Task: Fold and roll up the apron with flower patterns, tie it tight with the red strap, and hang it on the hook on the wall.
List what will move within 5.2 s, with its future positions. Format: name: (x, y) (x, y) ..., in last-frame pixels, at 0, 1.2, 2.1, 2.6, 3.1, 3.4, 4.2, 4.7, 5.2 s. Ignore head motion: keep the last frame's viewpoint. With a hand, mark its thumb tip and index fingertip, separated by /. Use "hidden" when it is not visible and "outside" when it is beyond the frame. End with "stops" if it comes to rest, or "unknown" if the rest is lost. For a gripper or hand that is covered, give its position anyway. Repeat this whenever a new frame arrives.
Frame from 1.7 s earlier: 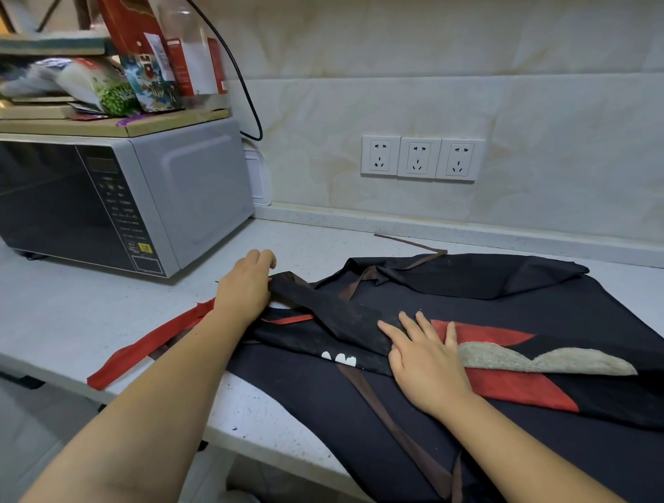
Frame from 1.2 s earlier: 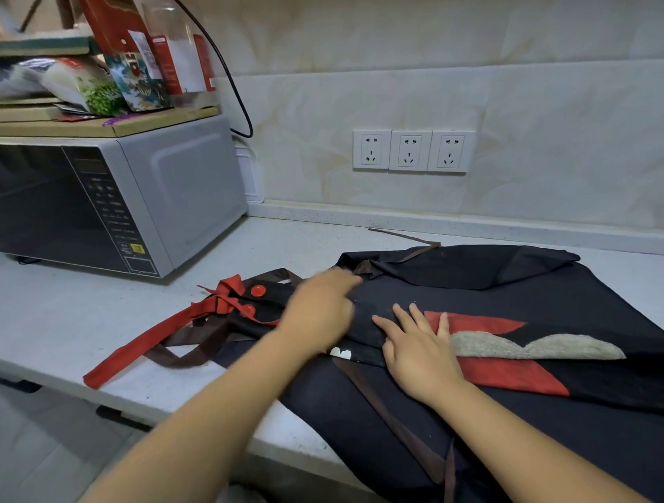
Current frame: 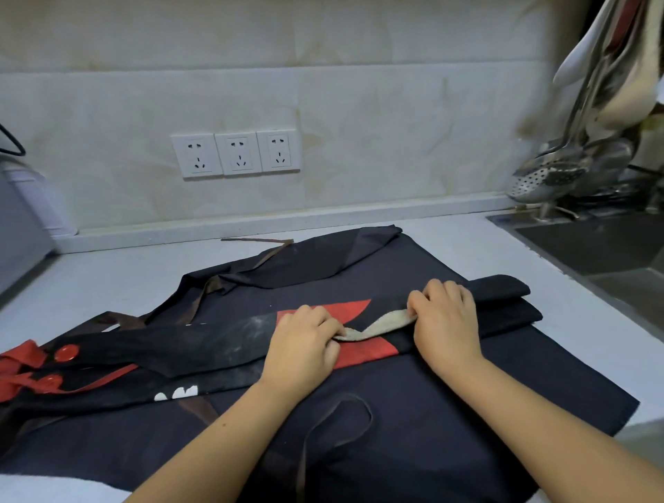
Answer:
left hand: (333, 342)/(340, 342) (481, 313)/(492, 300) (478, 296)/(480, 286) (482, 288)/(501, 292) (471, 286)/(475, 291) (472, 293)/(471, 302) (458, 300)/(474, 285) (457, 298)/(464, 299) (452, 306)/(449, 294)
right hand: (435, 324)/(421, 323) (519, 306)/(535, 316) (506, 310)/(501, 315) (507, 310)/(512, 318) (507, 318)/(496, 305) (498, 331)/(492, 321) (489, 302)/(481, 294) (477, 310)/(480, 308) (466, 303)/(462, 298)

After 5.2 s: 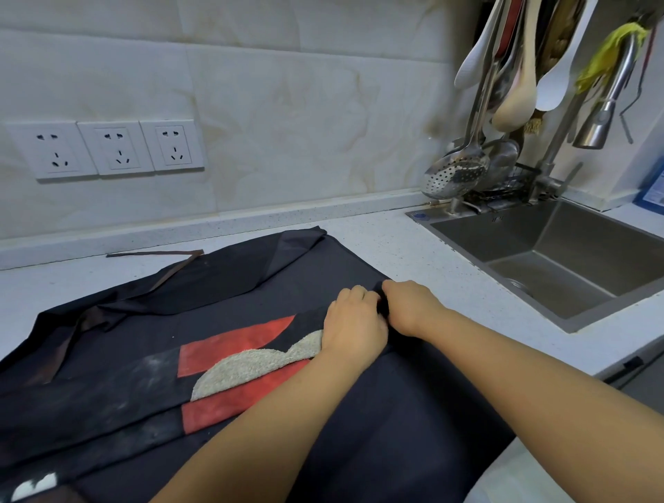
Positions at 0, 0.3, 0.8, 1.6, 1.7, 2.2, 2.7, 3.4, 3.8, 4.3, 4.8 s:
black daisy-print apron with red straps: (187, 386) (184, 388) (186, 384) (183, 385) (181, 382) (179, 385) (162, 393) (150, 395) (144, 399) (124, 402) (110, 414)
left hand: (377, 312)/(375, 297) (371, 344)/(365, 338) (371, 343)/(368, 338) (365, 347)/(369, 328) (363, 350)/(366, 334) (357, 348)/(351, 331) (348, 355)/(341, 327) (337, 360)/(339, 340) (304, 349)/(306, 339) (300, 357)/(300, 346) (287, 369)/(283, 364)
right hand: (391, 305)/(387, 300) (389, 307)/(388, 305) (390, 308)/(389, 302) (369, 316)/(373, 307) (366, 314)/(369, 306) (358, 311)/(352, 300) (348, 315)/(355, 309) (334, 325)/(344, 320) (311, 321)/(313, 306) (308, 334)/(316, 320) (287, 342)/(295, 319)

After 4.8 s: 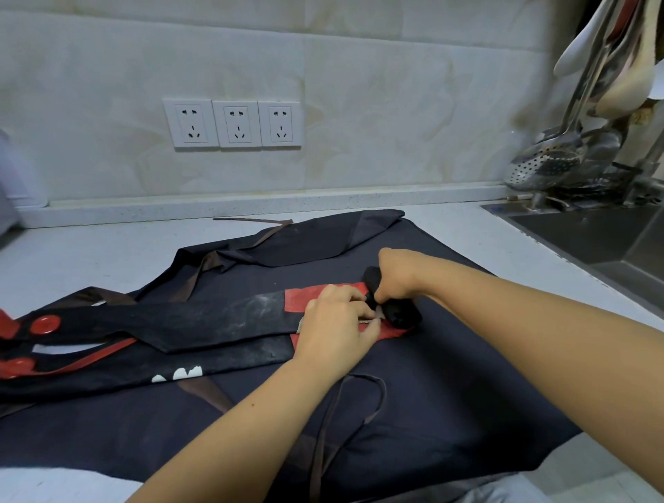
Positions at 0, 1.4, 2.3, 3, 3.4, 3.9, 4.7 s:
black daisy-print apron with red straps: (233, 332) (214, 336) (195, 340) (183, 341) (180, 342) (171, 341) (150, 345)
left hand: (383, 316)/(375, 315) (340, 321)/(343, 314) (307, 330)/(310, 329) (289, 339)/(290, 337) (283, 343)/(292, 325) (279, 320)/(273, 348) (247, 309)/(232, 334)
right hand: (379, 297)/(386, 279) (340, 292)/(349, 285) (301, 308)/(324, 300) (291, 303)/(312, 294) (310, 295)/(323, 291) (272, 305)/(297, 292) (232, 299)/(251, 294)

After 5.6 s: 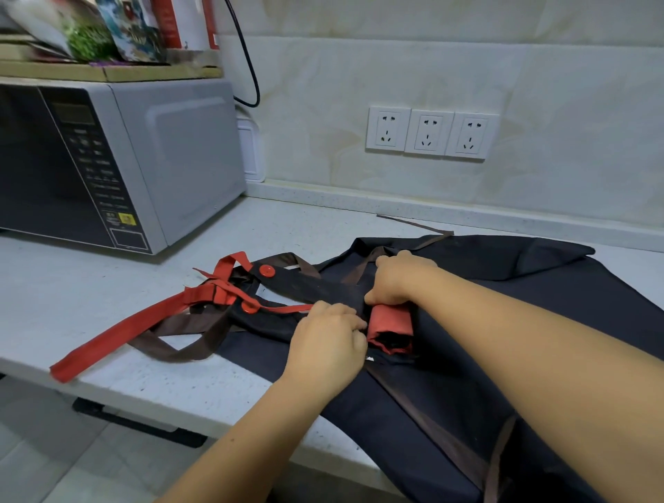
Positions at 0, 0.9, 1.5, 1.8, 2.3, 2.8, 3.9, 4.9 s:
black daisy-print apron with red straps: (327, 296) (360, 305) (517, 330) (507, 327) (508, 326) (510, 327) (467, 327) (468, 329)
left hand: (360, 326)/(366, 338) (372, 319)/(370, 305) (530, 342)/(505, 309) (534, 338)/(505, 310) (531, 332)/(502, 306) (524, 325)/(504, 310) (453, 288)/(437, 286) (428, 295)/(434, 300)
right hand: (364, 296)/(380, 267) (365, 282)/(371, 286) (524, 315)/(545, 353) (471, 292)/(481, 294) (470, 276)/(477, 276) (554, 283)/(534, 277) (484, 294)/(478, 293) (481, 302)/(477, 294)

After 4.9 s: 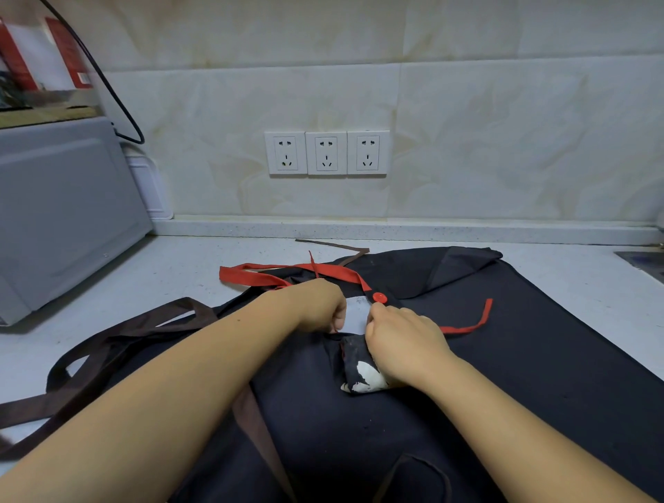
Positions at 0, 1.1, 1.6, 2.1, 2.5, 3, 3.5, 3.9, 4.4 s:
black daisy-print apron with red straps: (368, 358) (369, 354) (366, 353) (381, 348) (377, 327) (383, 309) (379, 295) stops
left hand: (330, 325)/(337, 329) (356, 310)/(355, 321) (324, 371)/(325, 367) (385, 352)/(370, 324) (366, 306)/(358, 326) (383, 310)/(365, 318) (360, 279)/(358, 292) (361, 283)/(354, 294) (396, 325)/(361, 297)
right hand: (373, 328)/(372, 319) (371, 318)/(378, 311) (382, 328)/(377, 320) (380, 311)/(379, 314) (386, 293)/(385, 307) (384, 279)/(389, 294) (389, 273)/(397, 280) (422, 266)/(425, 269) (420, 295)/(417, 285)

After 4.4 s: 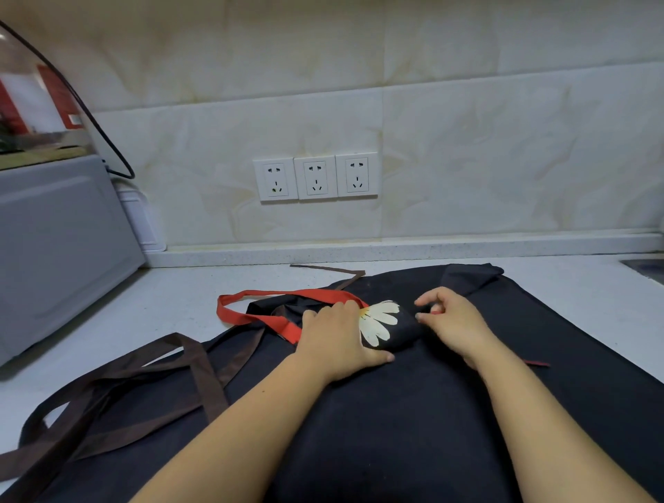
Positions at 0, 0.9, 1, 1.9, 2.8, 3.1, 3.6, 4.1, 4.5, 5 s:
black daisy-print apron with red straps: (373, 324) (398, 309) (407, 311) (497, 302) (407, 329) (407, 331) (398, 337) (387, 335) (369, 315) (382, 327)
left hand: (394, 352)/(356, 323) (403, 353)/(386, 300) (403, 352)/(372, 302) (401, 377)/(385, 409) (371, 312)/(375, 305) (373, 314)/(375, 306) (370, 325)/(362, 322) (419, 359)/(419, 327) (396, 340)/(395, 323) (394, 364)/(379, 332)
right hand: (419, 317)/(414, 308) (385, 316)/(381, 302) (402, 301)/(395, 294) (491, 276)/(485, 274) (410, 328)/(372, 314) (414, 335)/(375, 320) (396, 343)/(366, 335) (375, 317)/(364, 329) (415, 275)/(381, 286) (435, 269)/(404, 283)

